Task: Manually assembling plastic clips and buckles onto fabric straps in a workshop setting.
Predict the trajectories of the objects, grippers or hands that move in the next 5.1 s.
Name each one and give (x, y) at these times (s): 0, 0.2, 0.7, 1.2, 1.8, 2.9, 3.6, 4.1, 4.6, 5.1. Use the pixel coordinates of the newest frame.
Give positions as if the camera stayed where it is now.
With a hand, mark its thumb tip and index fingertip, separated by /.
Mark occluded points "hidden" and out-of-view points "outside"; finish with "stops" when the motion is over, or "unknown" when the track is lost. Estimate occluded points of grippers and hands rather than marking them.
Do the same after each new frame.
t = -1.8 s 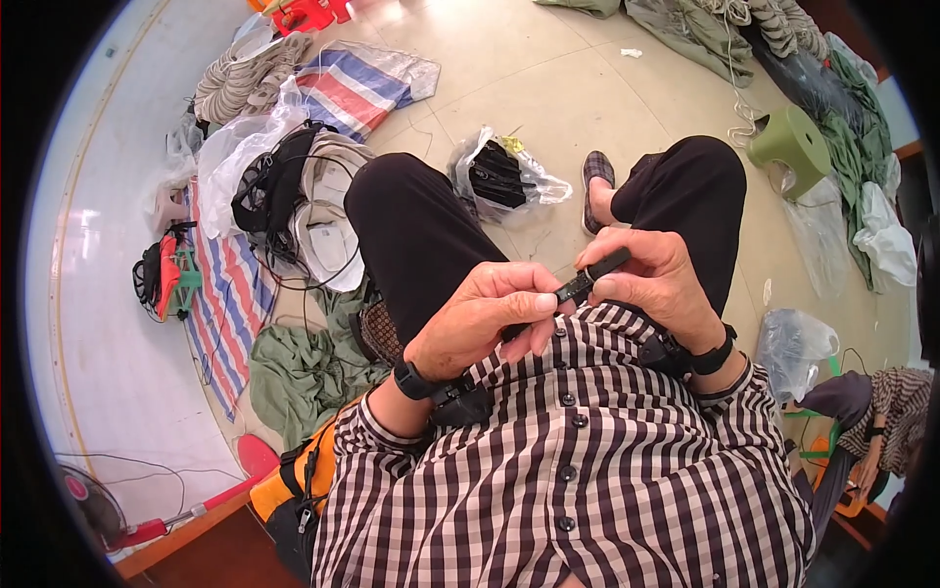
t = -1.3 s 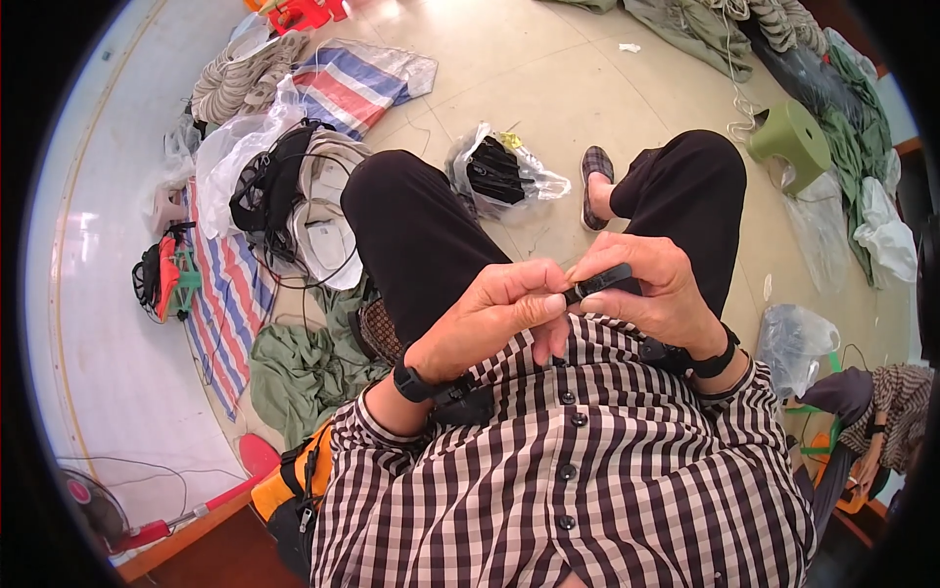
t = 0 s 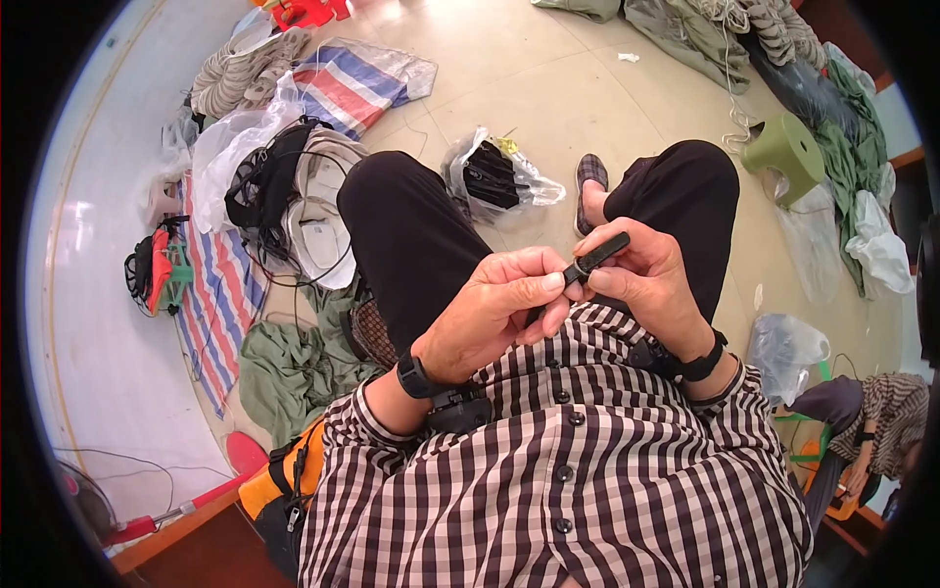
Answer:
black fabric strap with buckle: (583, 266) (579, 268) (579, 276) (573, 268) (570, 271) (566, 262) (538, 266) (547, 282) (552, 294) (554, 286)
left hand: (558, 271)/(574, 293) (560, 274)/(572, 296) (557, 283)/(569, 305) (554, 270)/(567, 295) (550, 281)/(558, 303) (520, 256)/(514, 230) (518, 260)/(528, 270) (521, 272)/(534, 282) (541, 285)/(541, 307) (532, 274)/(543, 302)
right hand: (591, 274)/(580, 247) (586, 275)/(574, 258) (587, 283)/(575, 273) (581, 272)/(565, 259) (574, 280)/(560, 265) (567, 274)/(572, 253) (548, 279)/(551, 263) (558, 298)/(556, 271) (552, 305)/(553, 283) (561, 302)/(558, 278)

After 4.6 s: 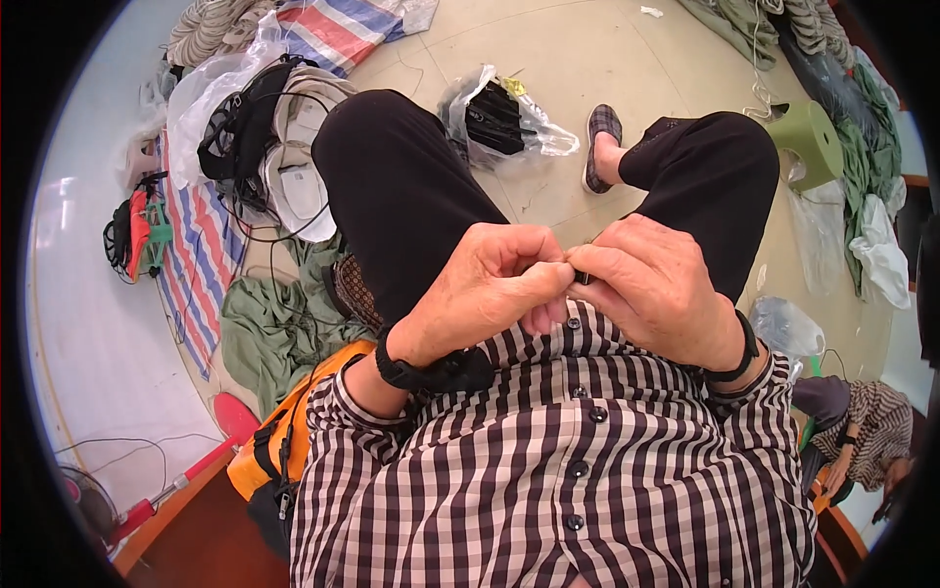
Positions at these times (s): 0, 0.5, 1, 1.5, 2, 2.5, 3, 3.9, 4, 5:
black fabric strap with buckle: (580, 276) (585, 268) (582, 267) (580, 270) (577, 268) (575, 277) (570, 273) (563, 283) stops
left hand: (566, 264)/(565, 289) (560, 253)/(571, 287) (563, 253)/(575, 290) (557, 253)/(569, 286) (556, 255)/(561, 292) (556, 266)/(563, 300) (549, 260)/(556, 294) (550, 282)/(554, 299) stops
right hand: (577, 288)/(584, 264) (590, 286)/(591, 259) (596, 274)/(603, 260) (582, 285)/(585, 252) (583, 278)/(583, 255) (594, 290)/(587, 270) (591, 283)/(586, 264) (589, 283)/(576, 268) (589, 282)/(577, 269) (577, 274)/(568, 267)

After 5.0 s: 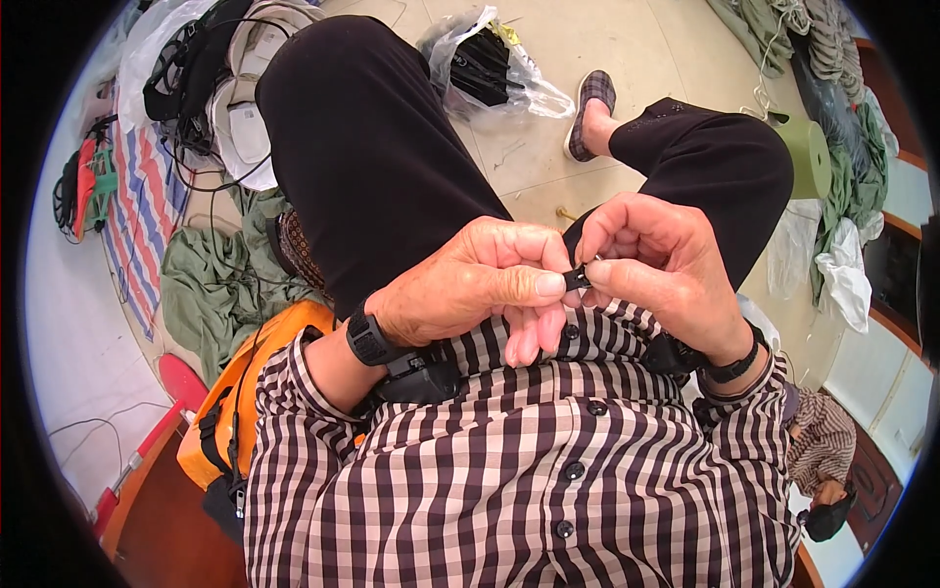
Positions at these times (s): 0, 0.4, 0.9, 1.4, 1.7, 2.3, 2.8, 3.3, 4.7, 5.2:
black fabric strap with buckle: (576, 278) (575, 272) (552, 243) (539, 248) (553, 254) (573, 231) (569, 185) hidden (607, 193) (603, 189)
left hand: (564, 277)/(565, 293) (563, 268)/(559, 293) (544, 249)/(544, 246) (530, 246)/(525, 251) (544, 246)/(543, 267) (566, 229)/(559, 256) (552, 183)/(555, 213) (561, 192)/(554, 209) (575, 202)/(578, 196) (575, 210)/(579, 218)
right hand: (599, 267)/(590, 258) (601, 265)/(596, 254) (582, 254)/(580, 237) (559, 256)/(547, 237) (569, 258)/(567, 244) (580, 238)/(591, 223) (587, 228)/(593, 200) (571, 210)/(580, 185) (646, 163)/(631, 203) (634, 146)/(617, 185)

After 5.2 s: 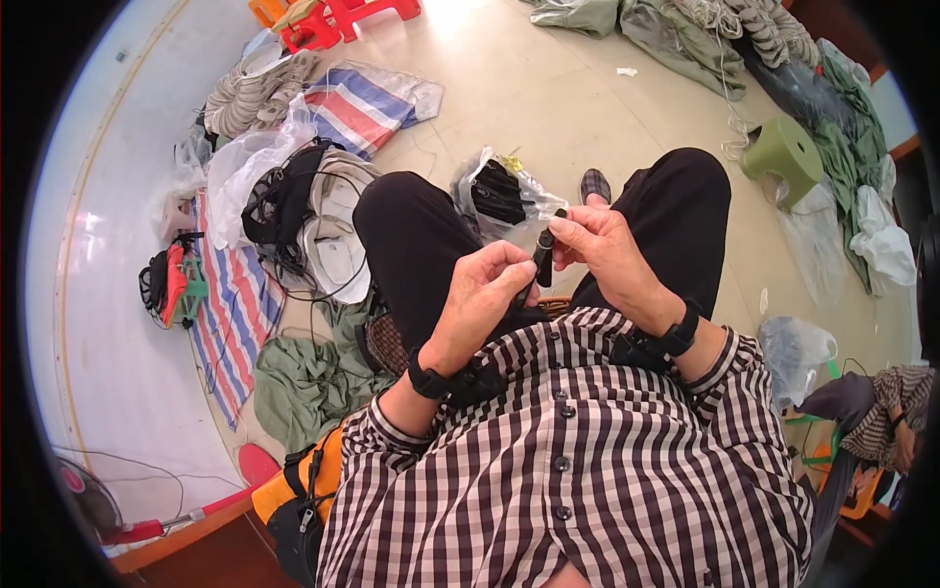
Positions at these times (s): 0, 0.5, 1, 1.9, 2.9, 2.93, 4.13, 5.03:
black fabric strap with buckle: (545, 250) (535, 248) (528, 246) (497, 241) (471, 230) stops
left hand: (530, 267)/(536, 272) (526, 261)/(536, 261) (522, 267)/(528, 253) (488, 245)/(496, 250) (463, 234)/(474, 237) stops
right hand: (554, 217)/(555, 245) (545, 248)/(545, 241) (546, 268)/(546, 249) (688, 206)/(681, 190) (708, 363)/(709, 365) (707, 364)/(708, 366) (711, 380)/(708, 384) (704, 360)/(702, 366)

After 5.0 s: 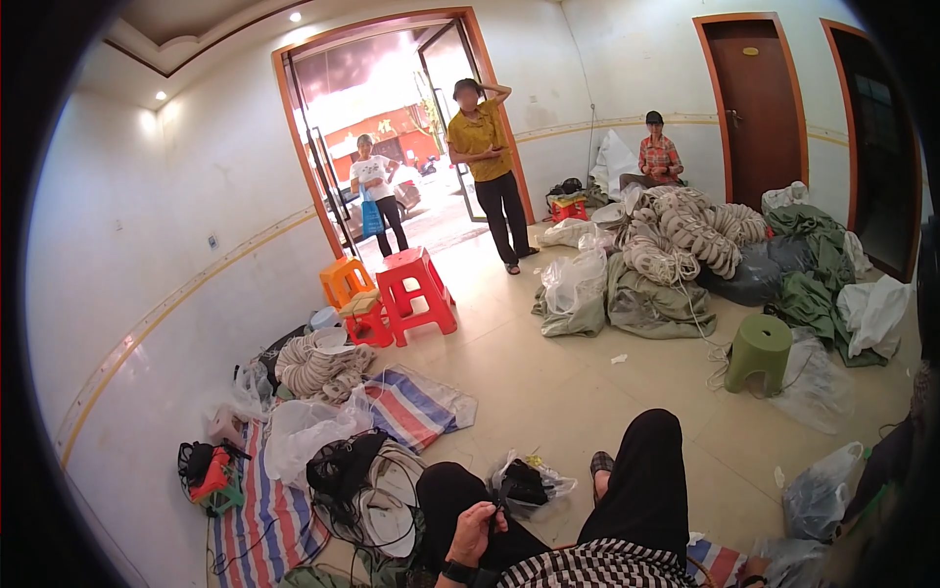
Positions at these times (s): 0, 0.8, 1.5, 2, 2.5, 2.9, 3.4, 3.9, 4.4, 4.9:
black fabric strap with buckle: (496, 504) (498, 503) (499, 503) (500, 505) (483, 506) (492, 499) (504, 491) (519, 486) (539, 490) (542, 479)
left hand: (490, 507)/(496, 509) (490, 506)/(498, 508) (492, 507)/(498, 508) (491, 510)/(496, 511) (483, 509)/(489, 510) (482, 505)/(489, 507) (498, 497)/(506, 502) (514, 496)/(523, 499) (539, 505)/(539, 501) (537, 494)/(536, 489)
right hand: (737, 555)/(737, 560) (725, 538)/(727, 544) (713, 547)/(716, 552) (695, 571)/(697, 577) (733, 571)/(734, 569) (724, 524)/(722, 522) (650, 459)/(643, 452) (560, 503)/(548, 499) (561, 484)/(549, 480) (557, 477)/(549, 484)

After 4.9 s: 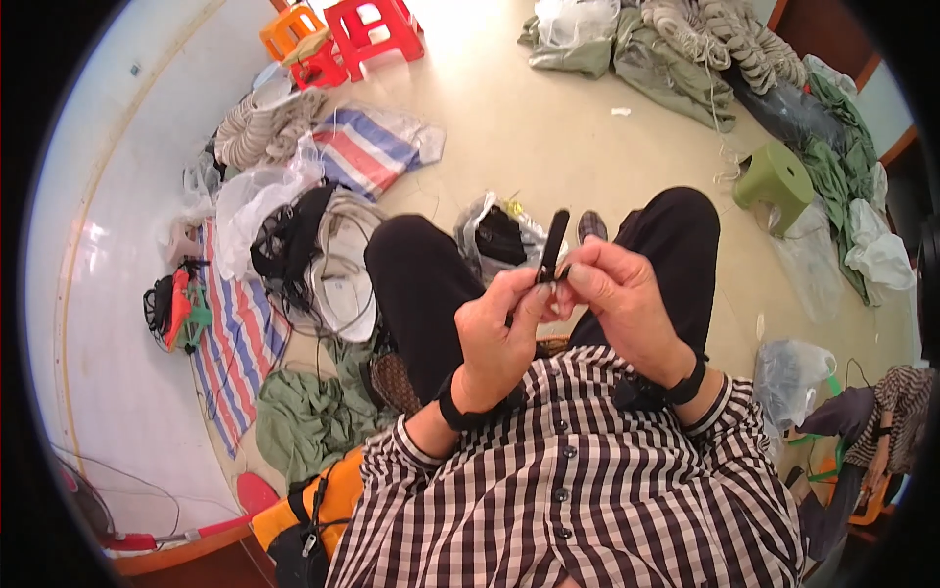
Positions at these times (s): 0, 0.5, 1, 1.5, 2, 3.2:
black fabric strap with buckle: (549, 265) (556, 244) (560, 228) (556, 240) hidden (595, 308)
small metal clip: (560, 281) (563, 259) (561, 238) (558, 250) hidden (594, 311)
left hand: (538, 287)/(536, 278) (549, 268)/(546, 260) (553, 248)/(550, 242) (549, 256)/(546, 254) (516, 268)/(514, 267) (589, 318)/(589, 314)
right hand: (576, 268)/(561, 276) (583, 254)/(567, 262) (588, 236)/(572, 243) (578, 243)/(565, 249) (531, 252)/(512, 255) (602, 313)/(592, 300)

